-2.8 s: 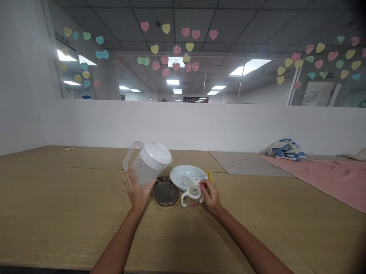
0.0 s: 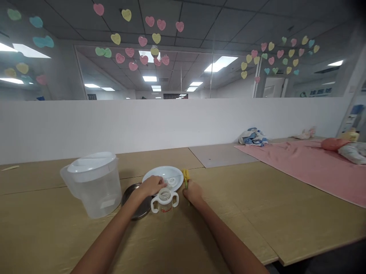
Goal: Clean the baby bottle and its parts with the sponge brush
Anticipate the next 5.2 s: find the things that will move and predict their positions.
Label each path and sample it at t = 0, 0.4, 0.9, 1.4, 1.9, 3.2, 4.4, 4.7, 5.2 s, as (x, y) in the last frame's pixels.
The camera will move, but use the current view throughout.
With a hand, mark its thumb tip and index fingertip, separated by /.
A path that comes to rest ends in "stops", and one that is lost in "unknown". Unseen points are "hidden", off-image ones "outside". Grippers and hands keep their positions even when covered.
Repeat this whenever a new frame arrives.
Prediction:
yellow sponge brush with green handle: (186, 180) (192, 178) (187, 163) (181, 166) (185, 165) (172, 176) (177, 171) stops
clear straw with disc and white weight: hidden (164, 183) (167, 169) (165, 160) (138, 182) hidden hidden hidden hidden
clear bottle cap: hidden hidden hidden (168, 173) hidden (158, 167) (134, 187) (134, 185) hidden
left hand: (163, 185)/(163, 188) (158, 185)/(162, 184) (169, 168)/(171, 166) (165, 160)/(164, 164) (140, 179)/(140, 184) (161, 170)/(156, 163) (135, 187)/(131, 180) (136, 188)/(132, 180) (136, 192)/(136, 179)
right hand: (182, 187)/(185, 187) (193, 184)/(192, 177) (190, 175)/(190, 169) (187, 179)/(184, 172) (189, 177)/(189, 170) (182, 182)/(177, 178) (186, 179)/(182, 176) stops

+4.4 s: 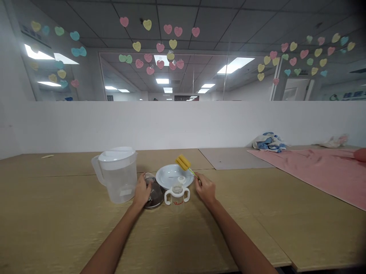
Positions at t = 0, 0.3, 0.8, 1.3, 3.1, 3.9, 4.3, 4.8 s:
white bottle collar ring: (182, 180) (182, 180) (182, 180) (182, 180) (182, 180) (166, 174) (158, 171) (158, 195)
left hand: (150, 180)/(147, 173) (150, 181)/(147, 173) (151, 184)/(151, 173) (170, 174)/(171, 176) (152, 185)/(153, 182) (182, 179)/(177, 180) (160, 175)/(156, 170) (157, 199)/(159, 188)

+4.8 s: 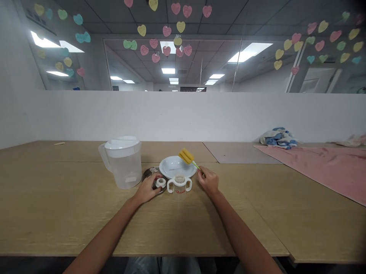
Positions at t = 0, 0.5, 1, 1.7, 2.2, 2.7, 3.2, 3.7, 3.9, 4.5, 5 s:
baby bottle with white handles: (180, 184) (185, 189) (167, 167) (166, 159) (171, 159) (178, 166) (163, 153) (181, 189) stops
yellow sponge brush with green handle: (193, 162) (192, 159) (189, 163) (185, 163) (186, 163) (189, 168) (205, 163) (202, 169) (200, 168) (201, 177) (201, 177)
left hand: (160, 186)/(162, 177) (189, 197)/(184, 179) (173, 172)/(168, 155) (168, 161)/(169, 150) (171, 162)/(177, 154) (175, 164)/(186, 162) (167, 156)/(164, 146) (186, 199)/(184, 183) (183, 196)/(180, 176) (155, 178)/(154, 180) (154, 176)/(154, 178)
right hand: (200, 170)/(198, 169) (199, 168)/(196, 166) (198, 170)/(194, 166) (195, 170)/(192, 166) (193, 170)/(191, 166) (194, 172)/(192, 170) (209, 170)/(209, 167) (204, 175)/(203, 175) (202, 175)/(202, 176) (194, 163)/(195, 162) (193, 164)/(194, 162)

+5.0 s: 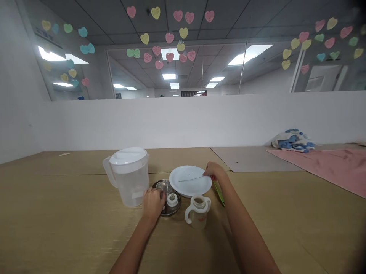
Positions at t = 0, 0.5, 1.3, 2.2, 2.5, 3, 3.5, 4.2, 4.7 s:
clear straw with disc and white weight: hidden (172, 170) (183, 192) (183, 193) (183, 193) (183, 194) (183, 195) (178, 198) (177, 199)
thin wire straw brush: (192, 179) (202, 179) (185, 179) (185, 187) (187, 188) (186, 193) hidden hidden hidden
left hand: (163, 192)/(163, 193) (162, 174)/(162, 170) (181, 187)/(182, 185) (184, 188)/(185, 187) (184, 189)/(185, 187) (184, 189)/(185, 187) (184, 189)/(185, 189) (183, 191)/(186, 193) (183, 190)/(188, 195)
right hand: (205, 176)/(207, 174) (209, 169)/(206, 162) (190, 178)/(188, 179) (180, 158)/(190, 177) (181, 164)/(193, 181) (179, 172)/(194, 188) (173, 179)/(191, 191) (175, 182)/(181, 189) (179, 186)/(177, 187)

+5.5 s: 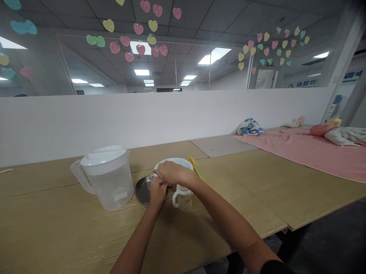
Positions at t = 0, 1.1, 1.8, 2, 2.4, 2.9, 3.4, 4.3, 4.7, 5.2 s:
left hand: (167, 181)/(172, 186) (166, 179)/(170, 182) (166, 178)/(169, 179) (166, 177)/(169, 176) (167, 176)/(169, 176) (165, 175)/(166, 178) (165, 175)/(166, 174) (165, 176)/(167, 177) stops
right hand: (166, 178)/(162, 180) (160, 182)/(169, 185) (163, 177)/(167, 181) (165, 175)/(165, 172) (166, 172)/(164, 172) (164, 170)/(164, 171) (162, 169)/(162, 169) (163, 169)/(162, 170) (161, 168)/(161, 171) (155, 166)/(158, 171)

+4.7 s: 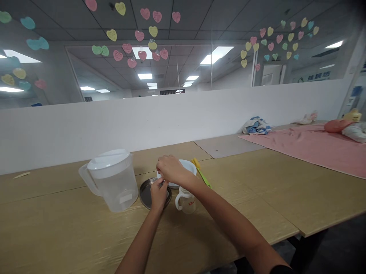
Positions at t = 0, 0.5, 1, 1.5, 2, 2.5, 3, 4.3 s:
right hand: (163, 171)/(164, 174) (157, 169)/(160, 174) (156, 168)/(160, 175) (153, 160)/(156, 167) (161, 157)/(162, 163) (156, 163)/(158, 170) (156, 167)/(157, 172) (161, 171)/(162, 178)

